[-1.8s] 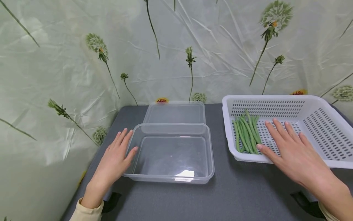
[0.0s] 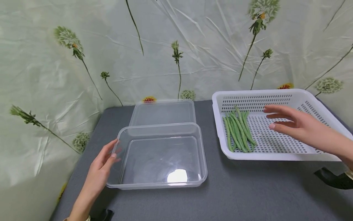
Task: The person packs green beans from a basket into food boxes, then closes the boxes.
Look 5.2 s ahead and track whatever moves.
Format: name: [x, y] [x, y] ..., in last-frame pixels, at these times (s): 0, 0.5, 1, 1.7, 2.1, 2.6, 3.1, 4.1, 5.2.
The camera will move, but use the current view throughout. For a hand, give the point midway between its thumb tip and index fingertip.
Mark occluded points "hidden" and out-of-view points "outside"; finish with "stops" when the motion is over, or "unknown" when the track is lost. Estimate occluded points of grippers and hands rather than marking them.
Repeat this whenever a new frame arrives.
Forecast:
green bean: [245, 128] [245, 128] [245, 128] [245, 128] [245, 130] [253, 129] [260, 121] [235, 120] [176, 152]
right hand: [266, 117] [262, 111] [250, 114] [246, 124] [245, 125] [248, 121] [254, 112] [233, 110] [171, 142]

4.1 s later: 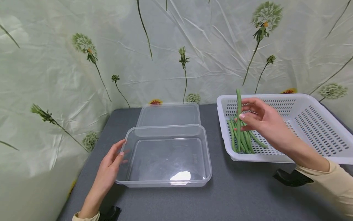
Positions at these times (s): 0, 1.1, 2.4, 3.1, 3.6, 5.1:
green bean: [239, 120] [182, 151] [173, 162] stops
right hand: [237, 111] [177, 142] [191, 145] [223, 142] [243, 128] [247, 120]

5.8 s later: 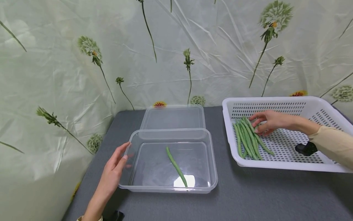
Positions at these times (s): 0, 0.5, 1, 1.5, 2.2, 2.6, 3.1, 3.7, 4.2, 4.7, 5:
green bean: [258, 138] [259, 137] [262, 130] [268, 125] [275, 120] [275, 121] [266, 120] [241, 121] [214, 135] [192, 146] [186, 152]
right hand: [252, 126] [252, 130] [256, 126] [265, 123] [275, 119] [272, 119] [264, 120] [241, 119] [213, 139] [190, 152] [183, 153]

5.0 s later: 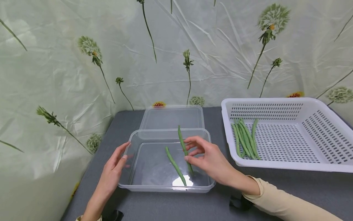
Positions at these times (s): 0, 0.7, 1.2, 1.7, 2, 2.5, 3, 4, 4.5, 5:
green bean: [185, 151] [183, 165] stops
right hand: [182, 152] [180, 158] [183, 163] [200, 166] [217, 154] [239, 134] [249, 126] [250, 127] [245, 129] [243, 129]

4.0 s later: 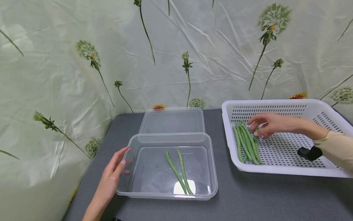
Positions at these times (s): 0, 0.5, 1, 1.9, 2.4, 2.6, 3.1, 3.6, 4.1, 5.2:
green bean: [252, 142] [252, 142] [252, 143] [254, 133] [256, 132] [257, 131] [259, 126] [248, 132] [227, 136] [186, 164]
right hand: [252, 130] [246, 131] [244, 132] [248, 122] [250, 125] [251, 123] [253, 118] [247, 123] [226, 126] [180, 160]

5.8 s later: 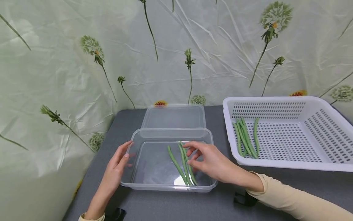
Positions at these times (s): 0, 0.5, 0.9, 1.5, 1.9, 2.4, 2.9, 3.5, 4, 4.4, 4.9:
green bean: [256, 137] [256, 137] [256, 137] [256, 137] [256, 137] [256, 137] [256, 137] [253, 137] [256, 137] [258, 130] [260, 122]
right hand: [183, 157] [190, 158] [211, 152] [247, 124] [261, 116] [265, 118] [259, 123] [249, 127] [250, 125] [251, 118] [256, 111]

